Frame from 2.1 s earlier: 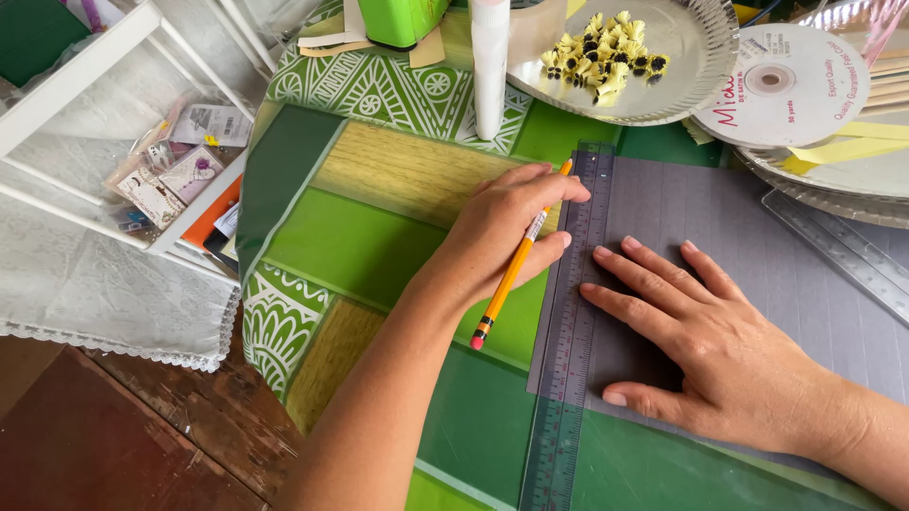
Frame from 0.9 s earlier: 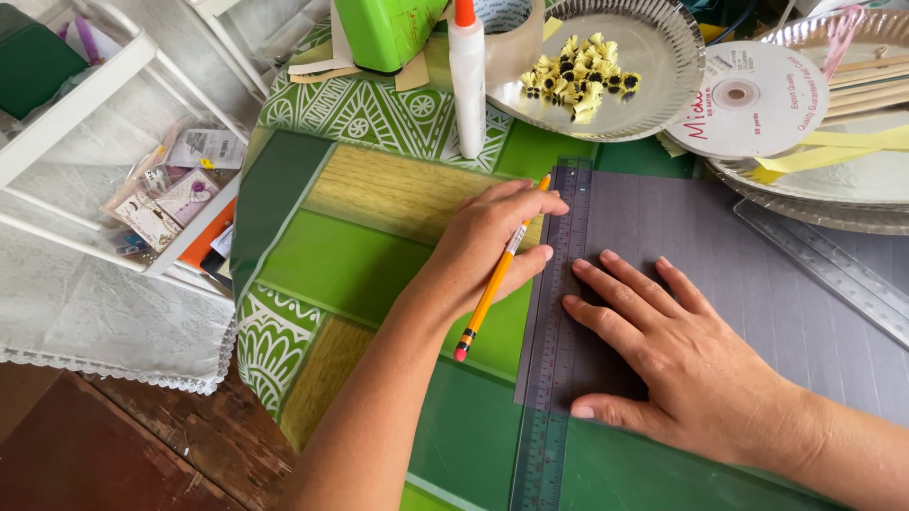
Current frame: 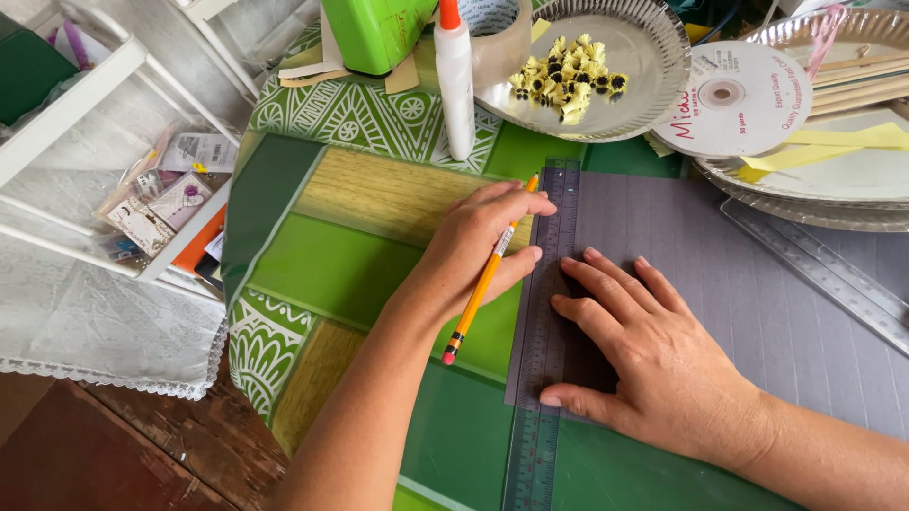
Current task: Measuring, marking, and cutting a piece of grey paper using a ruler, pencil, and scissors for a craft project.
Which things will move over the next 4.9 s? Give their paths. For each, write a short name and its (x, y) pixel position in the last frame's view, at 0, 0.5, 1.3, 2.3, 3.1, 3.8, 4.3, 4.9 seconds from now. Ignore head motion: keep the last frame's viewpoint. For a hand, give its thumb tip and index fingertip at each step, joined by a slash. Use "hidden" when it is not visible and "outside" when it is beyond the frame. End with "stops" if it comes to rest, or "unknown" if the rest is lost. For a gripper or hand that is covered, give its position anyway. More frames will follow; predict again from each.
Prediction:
right hand: (545, 402)/(555, 306) (543, 401)/(555, 294) (546, 402)/(558, 285) (546, 402)/(558, 285) (573, 364)/(555, 290) (559, 376)/(558, 291) (561, 378)/(558, 290) (553, 385)/(557, 273)

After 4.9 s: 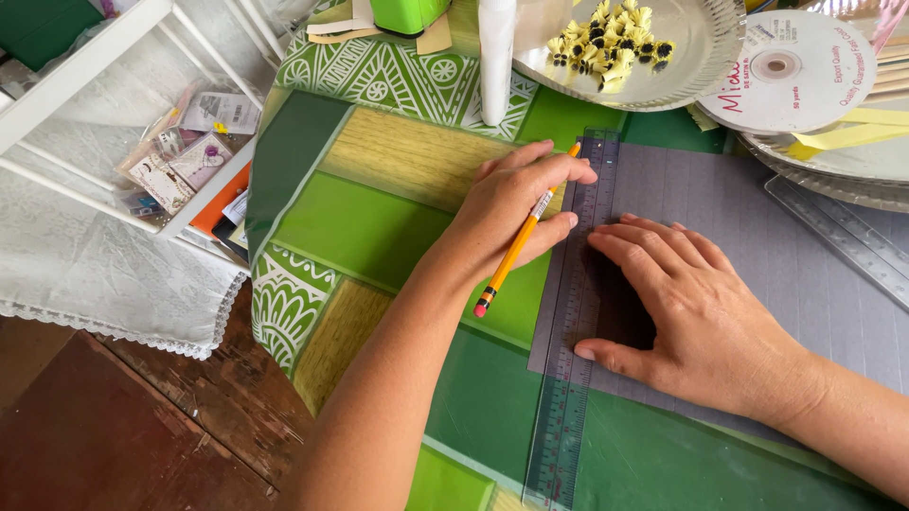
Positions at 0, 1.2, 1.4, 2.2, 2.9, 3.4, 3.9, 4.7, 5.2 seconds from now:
yellow pencil: (528, 229) (475, 193) (468, 175) (537, 195) (536, 198) (501, 144) (518, 154) (534, 165) (544, 175)
left hand: (567, 225)/(588, 182) (544, 140)/(566, 124) (533, 136)/(557, 146) (578, 178)/(593, 142) (575, 179)/(595, 142) (560, 103)/(574, 135) (574, 114)/(578, 142) (585, 123)/(567, 150) (586, 132)/(567, 156)

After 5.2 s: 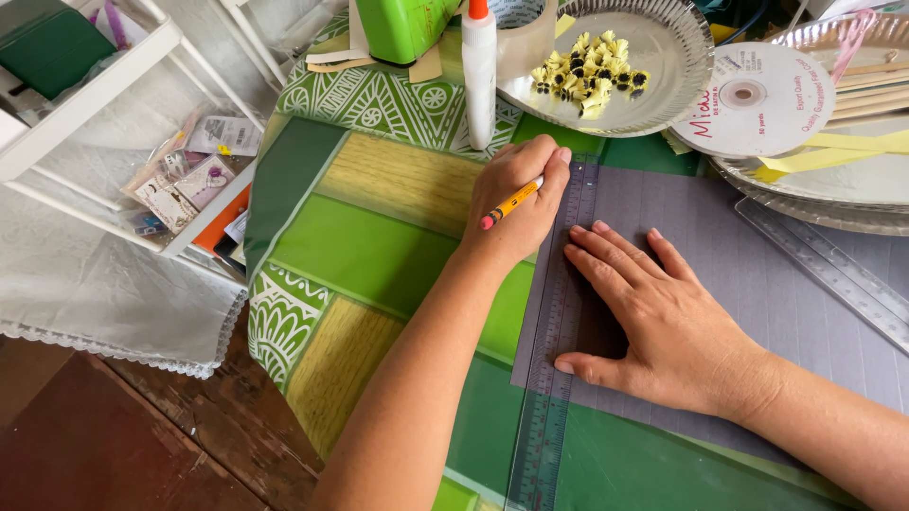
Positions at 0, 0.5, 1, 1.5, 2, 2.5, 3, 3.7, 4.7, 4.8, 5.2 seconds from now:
yellow pencil: (523, 194) (494, 179) (508, 184) (513, 186) (514, 186) (515, 186) (522, 192) (529, 215) (512, 477) (504, 478) (401, 256)
clear plastic ruler: (558, 329) (541, 318) (540, 317) (541, 316) (535, 315) (520, 321) (521, 327) (563, 347) (555, 346) (557, 348) (613, 380)
left hand: (561, 154)/(544, 177) (539, 137)/(548, 162) (554, 146)/(544, 173) (558, 149)/(545, 172) (556, 149)/(542, 172) (559, 149)/(542, 174) (559, 152)/(540, 175) (560, 188)/(537, 212) (528, 403)/(511, 424) (525, 401)/(507, 425) (444, 286)/(428, 353)
right hand: (558, 368)/(568, 250) (558, 368)/(565, 250) (558, 367)/(566, 249) (559, 367)/(567, 250) (560, 367)/(567, 250) (562, 368)/(567, 249) (562, 367)/(567, 249) (558, 369)/(568, 248) (561, 366)/(568, 249) (561, 366)/(568, 248) (615, 407)/(617, 273)

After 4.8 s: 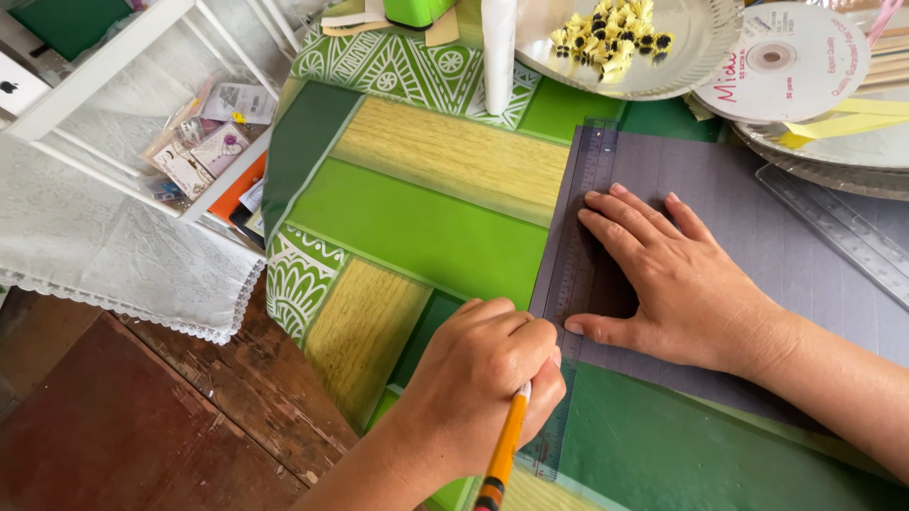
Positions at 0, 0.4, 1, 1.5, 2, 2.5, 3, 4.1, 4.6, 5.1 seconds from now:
yellow pencil: (513, 426) (418, 216) (524, 149) (549, 130) (529, 165) stops
clear plastic ruler: (572, 287) (625, 323) (763, 317) outside stops
grey paper sheet: (754, 285) (754, 285) (754, 285) (754, 285) (754, 285) (754, 285) (754, 285) (717, 303) (715, 308) (623, 183)
orange-handled scissors: hidden hidden hidden outside outside outside outside (474, 298) (387, 341) (381, 373)
left hand: (535, 356)/(518, 377) (459, 244)/(442, 309) (512, 182)/(491, 192) (614, 184)/(602, 168) (779, 492)/(761, 377) (794, 503)/(734, 395) (751, 405)/(752, 408) (457, 348)/(458, 357) (391, 387)/(413, 364) (445, 385)/(424, 350)
right hand: (571, 329)/(582, 214) (623, 370)/(631, 240) (714, 400)/(727, 299) (898, 236)/outside outside outside outside (613, 229)/(602, 127) (626, 176)/(643, 163) outside

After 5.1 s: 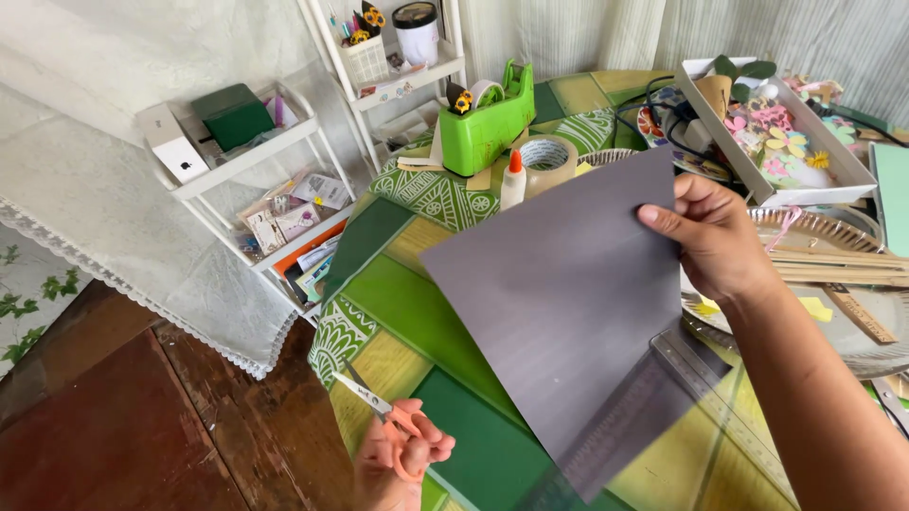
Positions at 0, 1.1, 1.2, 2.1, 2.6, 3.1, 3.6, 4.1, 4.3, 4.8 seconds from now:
grey paper sheet: (582, 312) (654, 200) (675, 195) (616, 281) (627, 263) (640, 241) (627, 251) (625, 249) (654, 282) (685, 456)
orange-handled scissors: (386, 412) (419, 286) (456, 292) (491, 306) (488, 307) (485, 306) (493, 306) (453, 294) (449, 277) (663, 298)
left hand: (428, 437)/(418, 407) (462, 305)/(459, 275) (497, 321)/(489, 295) (510, 332)/(498, 311) (512, 334)/(497, 307) (510, 332)/(496, 308) (499, 334)/(494, 311) (486, 311)/(466, 289) (478, 303)/(461, 272) (622, 325)/(649, 312)
right hand: (648, 213)/(663, 208) (809, 180)/(800, 158) (816, 167)/(809, 147) (699, 232)/(692, 213) (731, 219)/(724, 186) (756, 203)/(748, 162) (732, 208)/(729, 177) (748, 208)/(733, 182) (778, 287)/(756, 275) (849, 358)/(795, 300)

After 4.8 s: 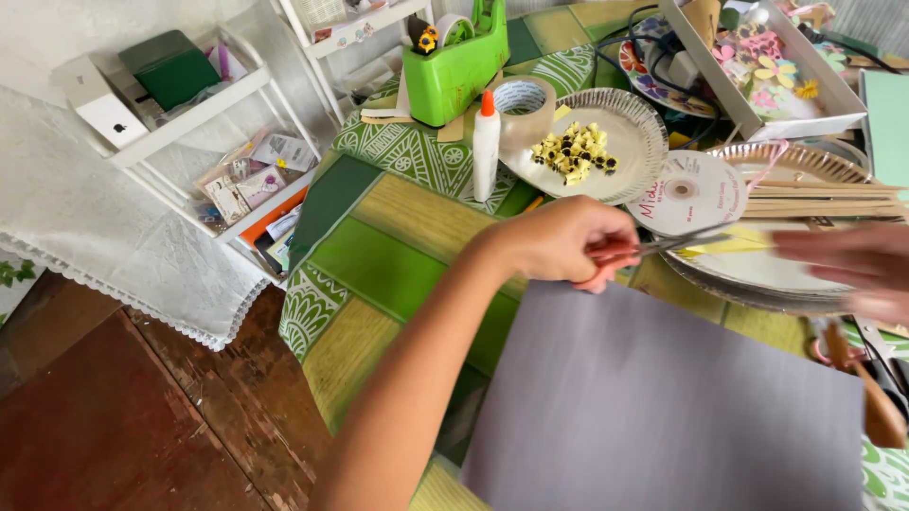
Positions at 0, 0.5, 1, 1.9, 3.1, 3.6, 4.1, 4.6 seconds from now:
grey paper sheet: (668, 412) (665, 378) (586, 341) (620, 324) (645, 313) (659, 328) (667, 328) (685, 336)
orange-handled scissors: (646, 250) (534, 223) (519, 235) (505, 238) (447, 219) (474, 256) (470, 289) (472, 298)
left hand: (602, 281)/(630, 265) (539, 276)/(537, 249) (519, 256)/(516, 242) (518, 272)/(510, 243) (472, 241)/(468, 219) (491, 289)/(501, 249) (463, 322)/(476, 280) (461, 327)/(474, 285)
right hand: (839, 302)/(783, 243) (637, 267)/(636, 262) (548, 355)/(528, 274) (641, 270)/(623, 248) (701, 261)/(678, 236) (743, 289)/(732, 255) (745, 290)/(736, 251) (752, 296)/(744, 261)

